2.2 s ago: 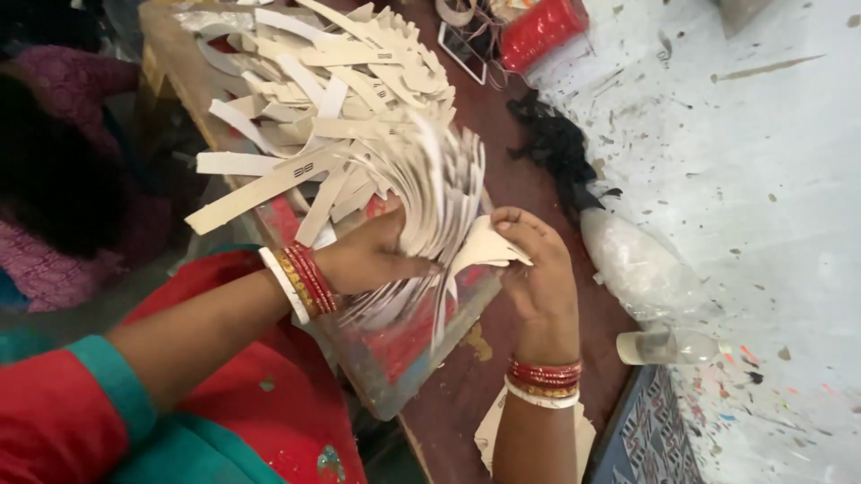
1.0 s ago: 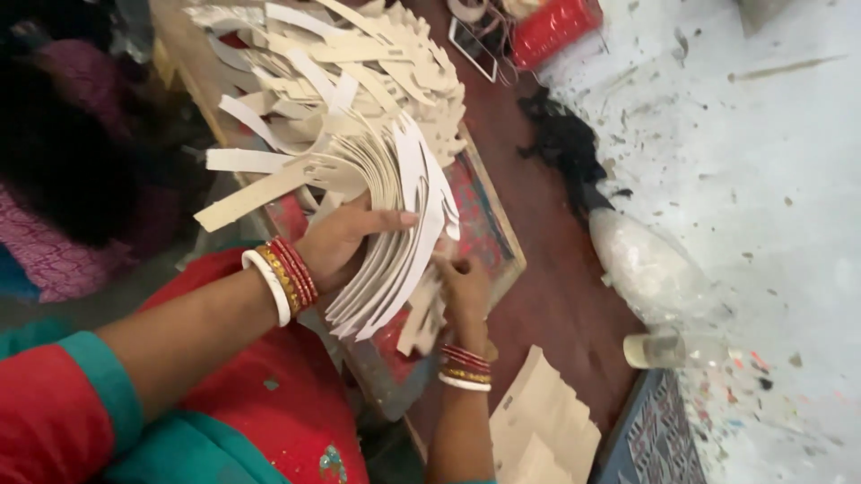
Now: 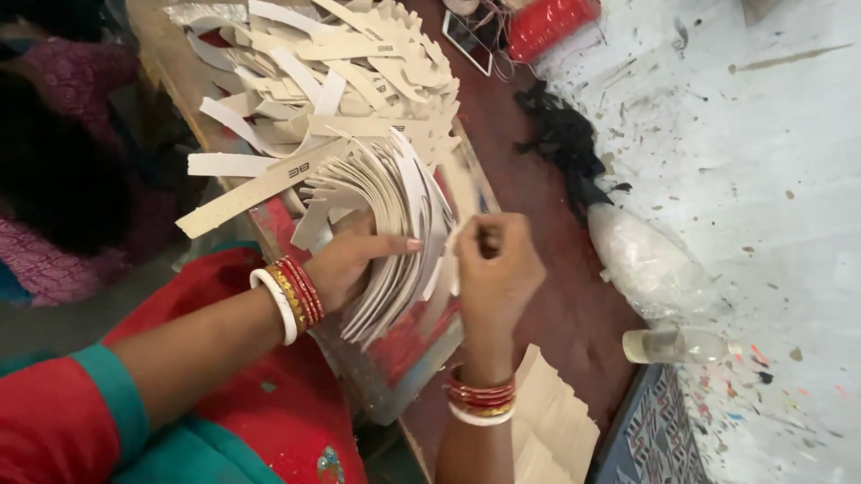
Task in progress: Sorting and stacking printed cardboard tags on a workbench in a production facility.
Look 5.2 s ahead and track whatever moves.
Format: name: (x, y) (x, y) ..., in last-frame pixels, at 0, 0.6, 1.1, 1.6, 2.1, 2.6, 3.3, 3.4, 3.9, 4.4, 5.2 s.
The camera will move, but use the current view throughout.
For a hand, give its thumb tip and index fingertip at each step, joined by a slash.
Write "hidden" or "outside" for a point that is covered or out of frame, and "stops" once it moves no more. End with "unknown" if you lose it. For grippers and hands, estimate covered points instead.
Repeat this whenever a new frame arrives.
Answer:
bundle of beige cardboard tags: (393, 235) (401, 242) (396, 242) (397, 251) (382, 206) (372, 191) (274, 81) (247, 63) (202, 68) (301, 125) (374, 208)
printed beige cardboard tag: (453, 255) (438, 242) (437, 255) (551, 298) hidden hidden hidden hidden hidden hidden hidden
cardboard tag marked 7: hidden hidden hidden (450, 267) (450, 267) (430, 258) (433, 282) (431, 290) (425, 293) (405, 261) (443, 271)
left hand: (414, 242)/(422, 213) (416, 248)/(427, 225) (420, 256)/(427, 234) (415, 265)/(425, 241) (405, 214)/(399, 198) (394, 202)/(390, 162) (307, 78)/(296, 54) (268, 43)/(264, 26) (196, 12)/outside (332, 133)/(338, 108) (401, 220)/(389, 189)
right hand: (470, 222)/(482, 221) (434, 266)/(446, 245) (449, 273)/(446, 270) (577, 278)/(580, 270) (512, 248)/(503, 245) (443, 283)/(444, 277) (438, 325)/(430, 307) (421, 329)/(426, 306) (414, 318)/(422, 298) (412, 285)/(412, 255) (445, 294)/(433, 283)

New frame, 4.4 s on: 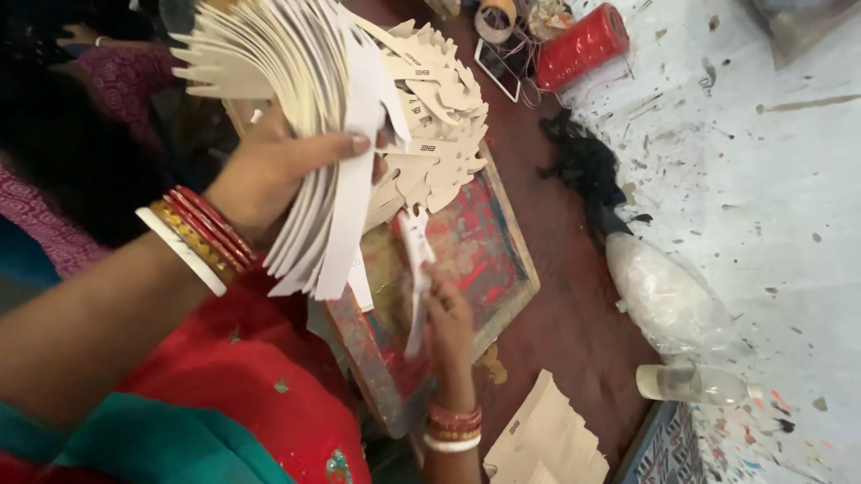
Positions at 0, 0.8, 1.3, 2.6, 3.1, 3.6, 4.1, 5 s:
bundle of beige cardboard tags: (330, 134) (392, 217) (407, 261) (459, 253) (414, 245) (418, 252) (416, 247) (408, 255)
cardboard tag marked 7: (418, 272) (455, 283) (453, 246) hidden hidden hidden hidden hidden
left hand: (360, 144)/(366, 119) (419, 231)/(408, 200) (437, 276)/(433, 234) (453, 289)/(477, 282) (420, 265)/(432, 238) (431, 295)/(439, 259) (423, 287)/(439, 245) (416, 286)/(441, 257)
right hand: (424, 296)/(425, 266) (455, 307)/(444, 294) (447, 308)/(457, 270) (475, 316)/(523, 260) (451, 299)/(486, 258) (445, 301)/(491, 254) (429, 300)/(499, 261) (428, 327)/(474, 259)

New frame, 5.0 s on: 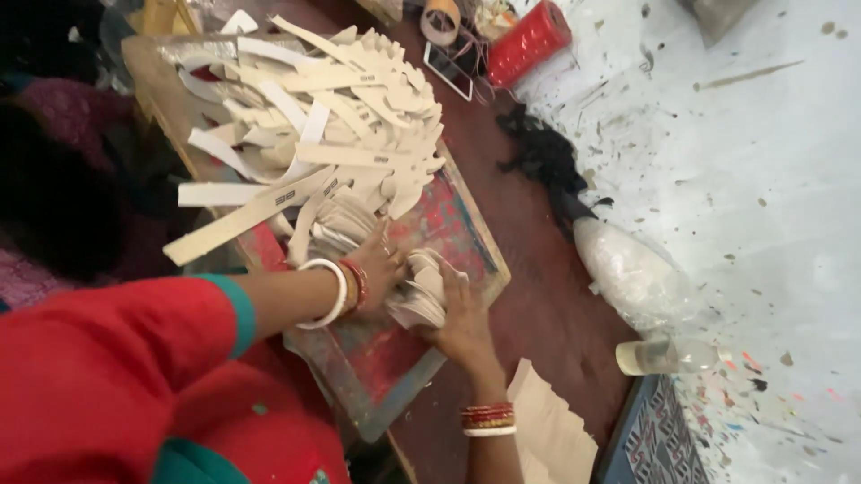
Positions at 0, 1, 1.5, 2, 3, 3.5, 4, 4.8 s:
bundle of beige cardboard tags: (383, 262) (390, 270) (386, 268) (383, 272) (376, 268) (449, 304) (467, 300) (410, 261)
left hand: (395, 293)/(417, 261) (394, 292)/(416, 259) (393, 332)/(407, 276) (391, 336)/(416, 291) (388, 317)/(402, 269) (419, 313)/(451, 271) (437, 309)/(459, 267) (388, 270)/(398, 232)
right hand: (410, 331)/(448, 260) (417, 332)/(446, 272) (413, 329)/(457, 267) (410, 336)/(454, 274) (412, 326)/(447, 272) (471, 351)/(503, 320) (494, 353)/(524, 323) (455, 295)/(466, 248)

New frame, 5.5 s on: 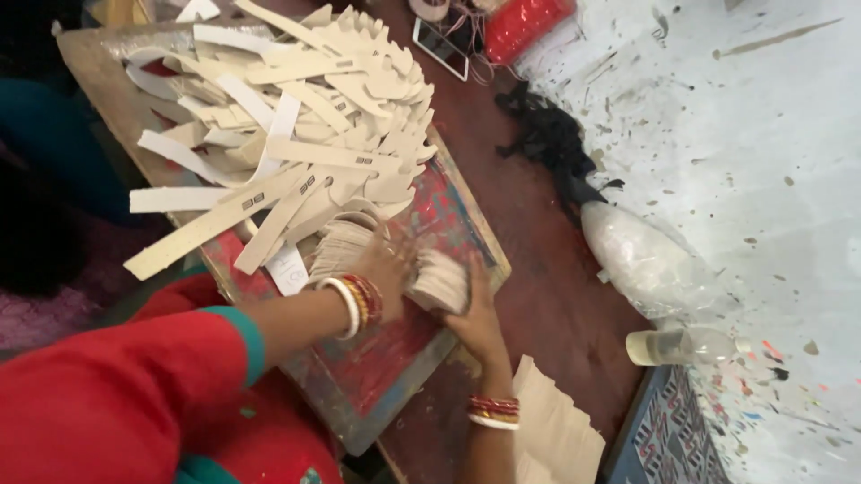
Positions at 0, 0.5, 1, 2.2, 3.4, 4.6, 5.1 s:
bundle of beige cardboard tags: (393, 265) (410, 257) (405, 256) (459, 240) (438, 344) (390, 258) (389, 257)
left hand: (401, 292)/(419, 249) (391, 249)/(410, 228) (377, 276)/(400, 222) (431, 240)/(451, 206) (439, 305)/(445, 295) (376, 267)/(400, 227) (402, 261)/(411, 240)
right hand: (436, 310)/(462, 255) (439, 291)/(465, 263) (429, 307)/(479, 246) (476, 285)/(505, 264) (490, 365)/(517, 341) (419, 304)/(458, 239) (423, 304)/(455, 243)

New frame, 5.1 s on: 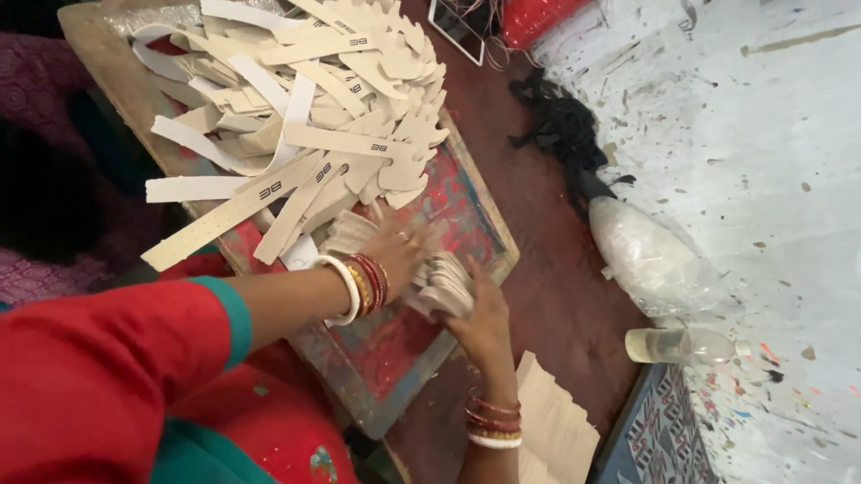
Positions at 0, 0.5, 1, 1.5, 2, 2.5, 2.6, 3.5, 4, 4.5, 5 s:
bundle of beige cardboard tags: (404, 265) (402, 266) (403, 266) (405, 257) (408, 263) (413, 272) (414, 271) (388, 265) (384, 267) (378, 272) (409, 280)
thin bunch of beige tags: hidden hidden (437, 297) (499, 344) (414, 310) hidden hidden hidden hidden hidden hidden
left hand: (416, 269)/(426, 248) (421, 273)/(426, 248) (417, 273)/(428, 255) (403, 298)/(410, 260) (410, 280)/(412, 268) (414, 298)/(430, 285) (412, 301)/(432, 289) (401, 305)/(425, 252) (406, 328)/(416, 263) (396, 329)/(418, 267) (381, 268)/(404, 247)
right hand: (436, 315)/(471, 255) (449, 311)/(463, 289) (473, 297)/(480, 283) (601, 392)/(598, 367) (442, 318)/(449, 305) (436, 324)/(477, 258) (437, 329)/(476, 254) (419, 319)/(460, 258) (418, 315)/(446, 279) (402, 335)/(464, 278) (441, 325)/(471, 288)

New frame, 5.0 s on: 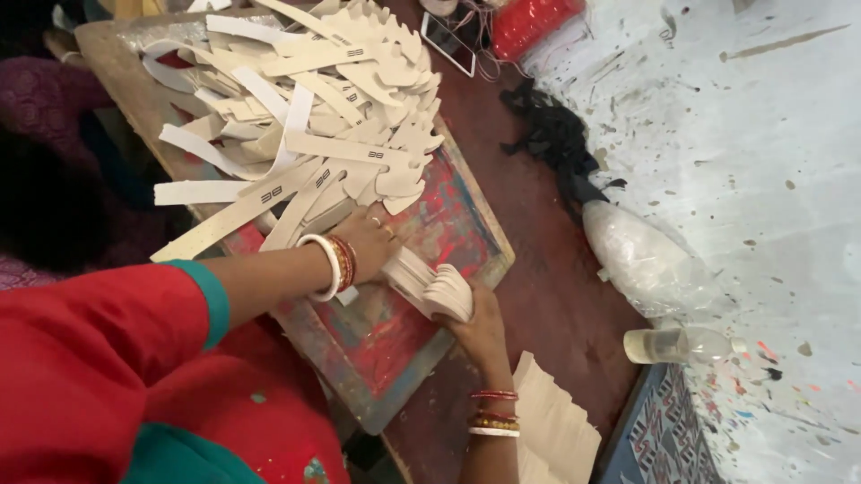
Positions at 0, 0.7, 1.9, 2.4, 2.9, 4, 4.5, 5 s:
bundle of beige cardboard tags: (406, 273) (417, 265) (400, 262) (485, 228) (476, 210) (480, 201) (456, 176) (456, 176)
white paper slip: (343, 292) (343, 292) (343, 292) (343, 292) (343, 292) (343, 292) (349, 253) (394, 234)
left hand: (378, 262)/(400, 241) (387, 264)/(409, 229) (386, 277)/(412, 229) (456, 220)/(480, 194) (451, 201)/(478, 184) (462, 216)/(485, 195) (384, 145)/(385, 123) (239, 259)/(209, 237)
right hand: (439, 315)/(468, 278) (435, 305)/(484, 257) (431, 295)/(458, 267) (502, 268)/(530, 253) (494, 245)/(525, 228) (485, 238)/(522, 217) (353, 266)/(366, 248) (406, 246)/(402, 230)

